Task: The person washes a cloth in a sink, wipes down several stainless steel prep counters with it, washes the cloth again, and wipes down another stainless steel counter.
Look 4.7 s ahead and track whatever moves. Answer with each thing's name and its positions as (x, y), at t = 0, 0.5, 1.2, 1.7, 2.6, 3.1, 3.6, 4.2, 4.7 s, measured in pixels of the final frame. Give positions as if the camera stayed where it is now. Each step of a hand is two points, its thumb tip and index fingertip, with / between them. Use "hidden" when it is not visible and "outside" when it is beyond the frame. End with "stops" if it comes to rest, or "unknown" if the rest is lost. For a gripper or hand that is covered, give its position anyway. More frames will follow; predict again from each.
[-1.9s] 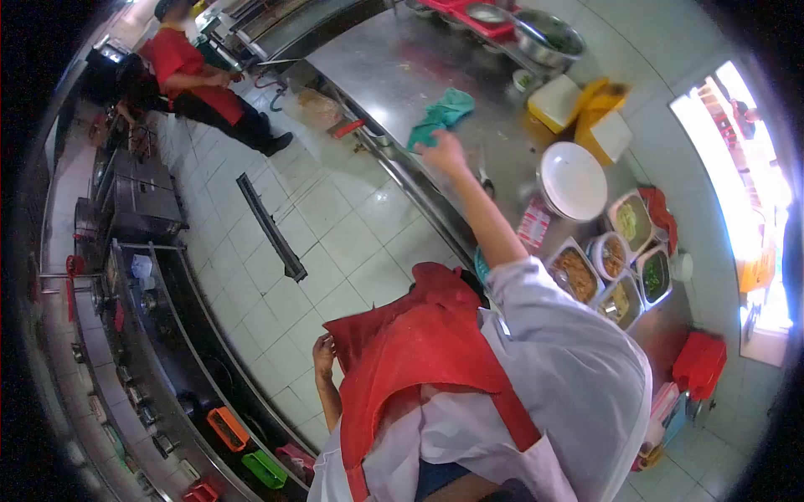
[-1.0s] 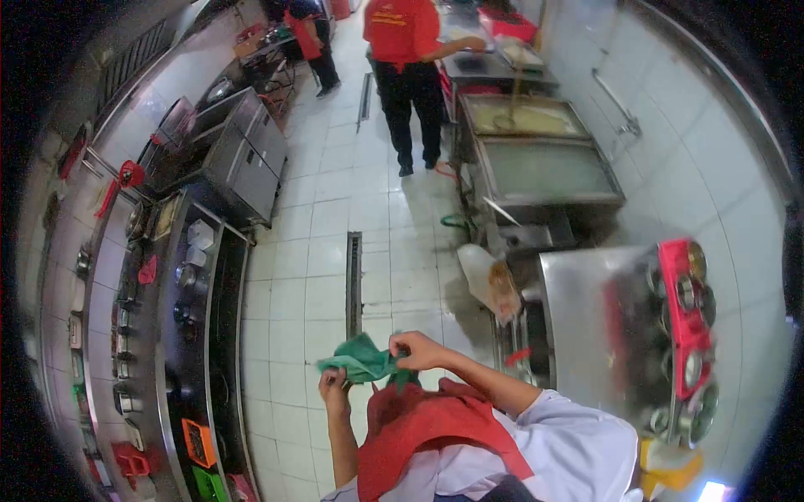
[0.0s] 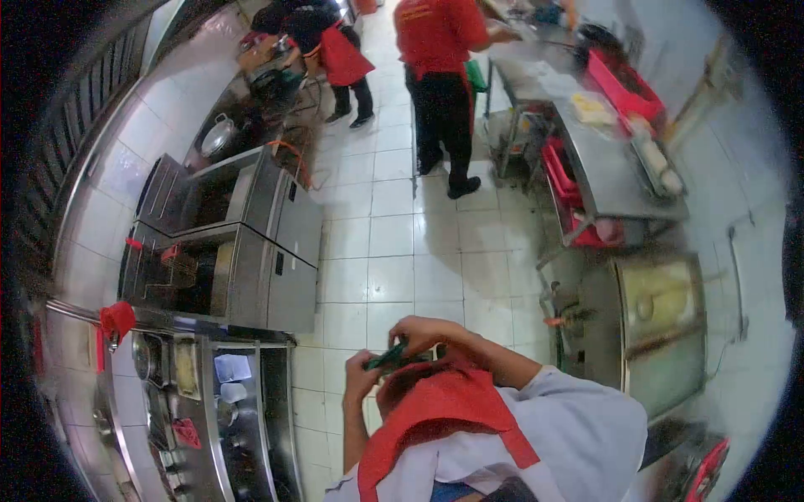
green cloth: (391, 356) (325, 190) (331, 68) (367, 24) (383, 8) outside outside outside outside
left hand: (382, 361)/(380, 359) (300, 186)/(304, 183) (328, 62)/(327, 67) (365, 21)/(367, 21) (382, 8)/(383, 10) outside outside outside outside
right hand: (407, 353)/(396, 346) (354, 181)/(358, 179) (329, 61)/(332, 63) (367, 26)/(368, 28) (398, 0)/(398, 2) (432, 23)/(433, 24) outside outside outside

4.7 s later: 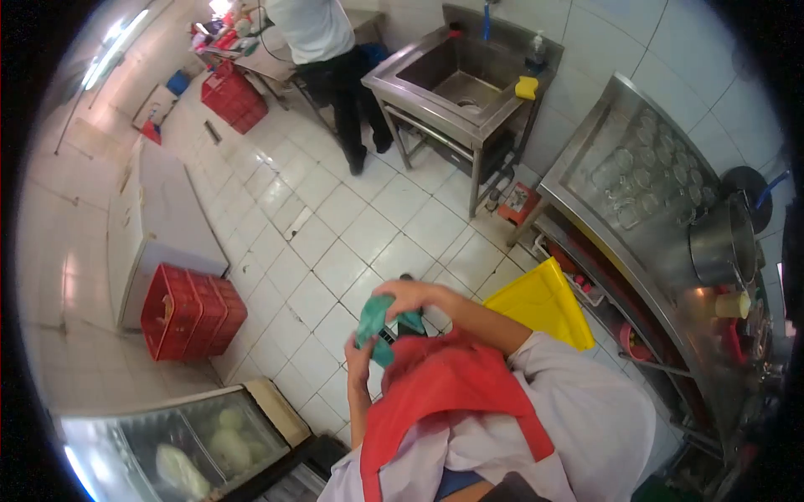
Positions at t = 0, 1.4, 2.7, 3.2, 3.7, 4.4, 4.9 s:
green cloth: (381, 325) (481, 58) (476, 84) (478, 77) (466, 73) (495, 169) (465, 427)
metal tap handle: hidden outside (489, 5) stops
left hand: (374, 332)/(371, 332) (490, 0)/outside (471, 76)/(476, 81) (485, 30)/(481, 31) (486, 1)/outside (501, 176)/(511, 179) (476, 453)/(490, 453)
right hand: (391, 314)/(375, 308) (495, 50)/(489, 54) (483, 73)/(485, 83) (487, 73)/(484, 76) (474, 68)/(477, 73) (499, 160)/(501, 176) (479, 447)/(488, 454)

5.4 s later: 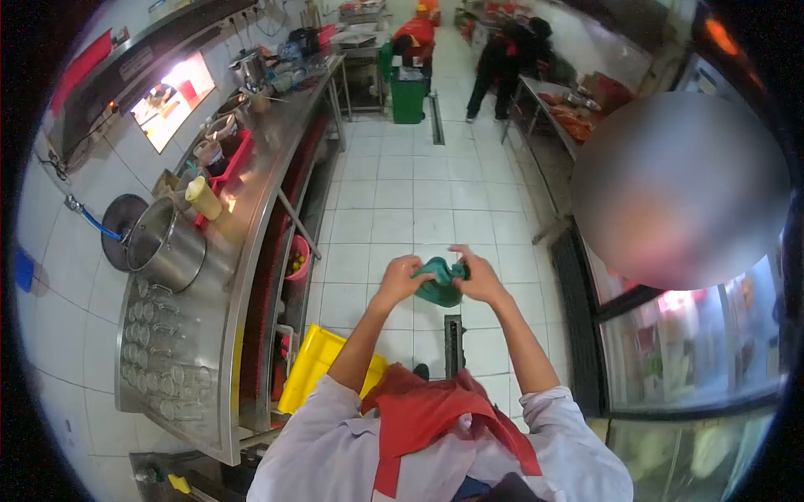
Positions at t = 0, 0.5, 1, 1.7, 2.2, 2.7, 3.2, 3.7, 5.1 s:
green cloth: (440, 281) (420, 183) (428, 152) (406, 112) (439, 91) (447, 65) (446, 53) (445, 49) (432, 32)
left hand: (432, 272)/(418, 269) (425, 203)/(416, 208) (425, 151)/(419, 152) (411, 106)/(411, 109) (448, 87)/(448, 89) (453, 63)/(453, 62) (452, 52)/(449, 53) (448, 46)/(448, 48) (433, 34)/(432, 34)
right hand: (458, 273)/(455, 257) (421, 173)/(419, 168) (419, 154)/(412, 151) (419, 102)/(409, 91) (446, 90)/(440, 82) (451, 58)/(450, 57) (449, 51)/(449, 52) (448, 47)/(442, 41) (438, 33)/(434, 29)

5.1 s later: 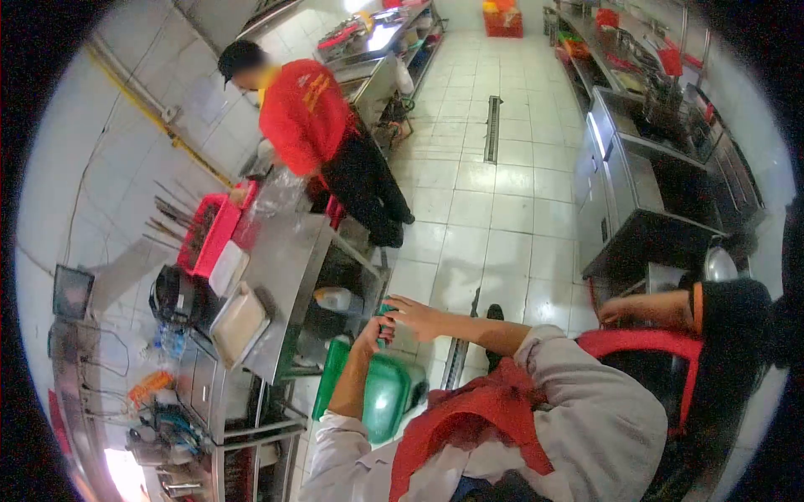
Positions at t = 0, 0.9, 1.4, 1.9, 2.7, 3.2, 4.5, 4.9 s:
green cloth: (383, 324) (462, 107) (468, 59) (472, 44) (464, 30) (456, 15) outside outside
left hand: (392, 318)/(389, 321) (470, 106)/(465, 108) (461, 52)/(465, 56) (456, 40)/(466, 44) (456, 29)/(462, 34) (451, 12)/(452, 16) outside outside
right hand: (409, 324)/(390, 308) (466, 105)/(467, 104) (475, 62)/(474, 61) (478, 42)/(478, 43) (468, 27)/(466, 28) (458, 14)/(456, 14) outside outside

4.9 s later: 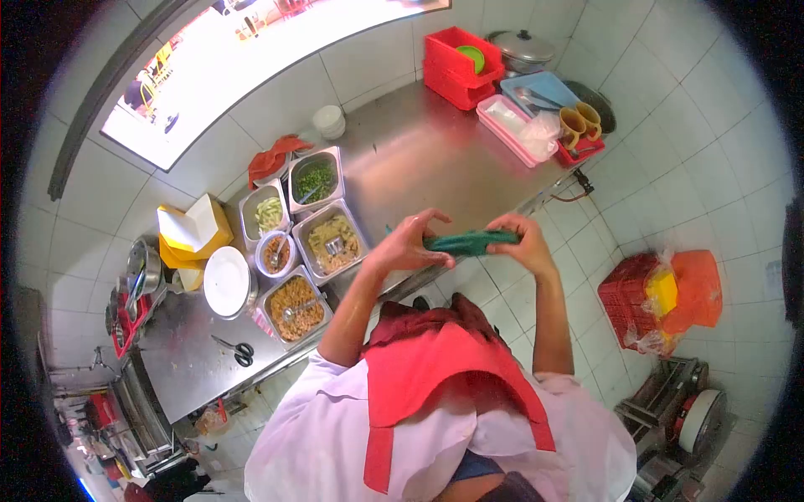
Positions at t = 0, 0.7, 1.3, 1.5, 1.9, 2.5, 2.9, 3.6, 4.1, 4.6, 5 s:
green cloth: (470, 242) (416, 92) (399, 140) (386, 111) (417, 135) (436, 205) (452, 213) (446, 144) (409, 113) (384, 53) (377, 50)
left hand: (446, 238)/(437, 229) (389, 114)/(385, 112) (417, 189)/(419, 191) (423, 199)/(426, 200) (428, 228)/(432, 230) (403, 302)/(409, 303) (401, 318)/(408, 317) (413, 293)/(421, 297) (402, 236)/(407, 243) (399, 232)/(403, 240) (395, 219)/(398, 225)
right hand: (491, 237)/(496, 233) (443, 102)/(440, 98) (386, 135)/(380, 123) (371, 115)/(367, 106) (409, 134)/(399, 128) (422, 205)/(414, 183) (441, 221)/(435, 201) (429, 132)/(440, 115) (399, 97)/(406, 91) (355, 54)/(373, 41) (360, 49)/(387, 38)

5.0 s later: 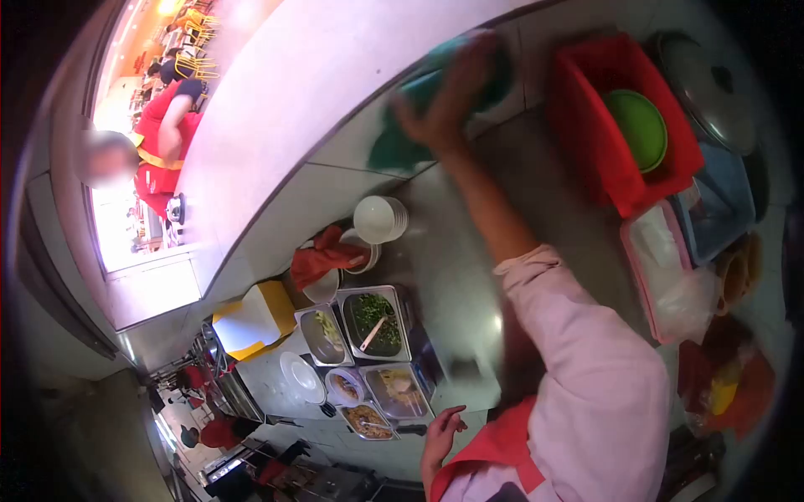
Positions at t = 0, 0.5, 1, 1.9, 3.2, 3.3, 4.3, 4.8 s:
green cloth: (437, 103) (490, 142) (521, 184) (540, 365) (540, 365) (540, 365) (508, 307) (539, 317)
steel pan of pale shredded chicken: (397, 392) (397, 392) (397, 392) (397, 392) (523, 155) (520, 172) (532, 163) (532, 163)
steel pan of brown minced topping: (368, 420) (368, 420) (368, 420) (368, 420) (440, 415) (459, 400) (453, 204) (459, 218)
left hand: (459, 412)/(465, 404) (460, 399)/(464, 390) (488, 414)/(492, 403) (364, 454)/(367, 452) (427, 425)/(423, 418) (443, 411)/(437, 403) (416, 208)/(411, 208) (539, 279)/(540, 270)
right hand: (401, 92)/(456, 60) (478, 142)/(499, 113) (477, 200)/(489, 167) (447, 398)/(453, 376) (567, 162)/(567, 158) (556, 191)/(558, 181) (499, 316)/(501, 283) (529, 314)/(546, 287)

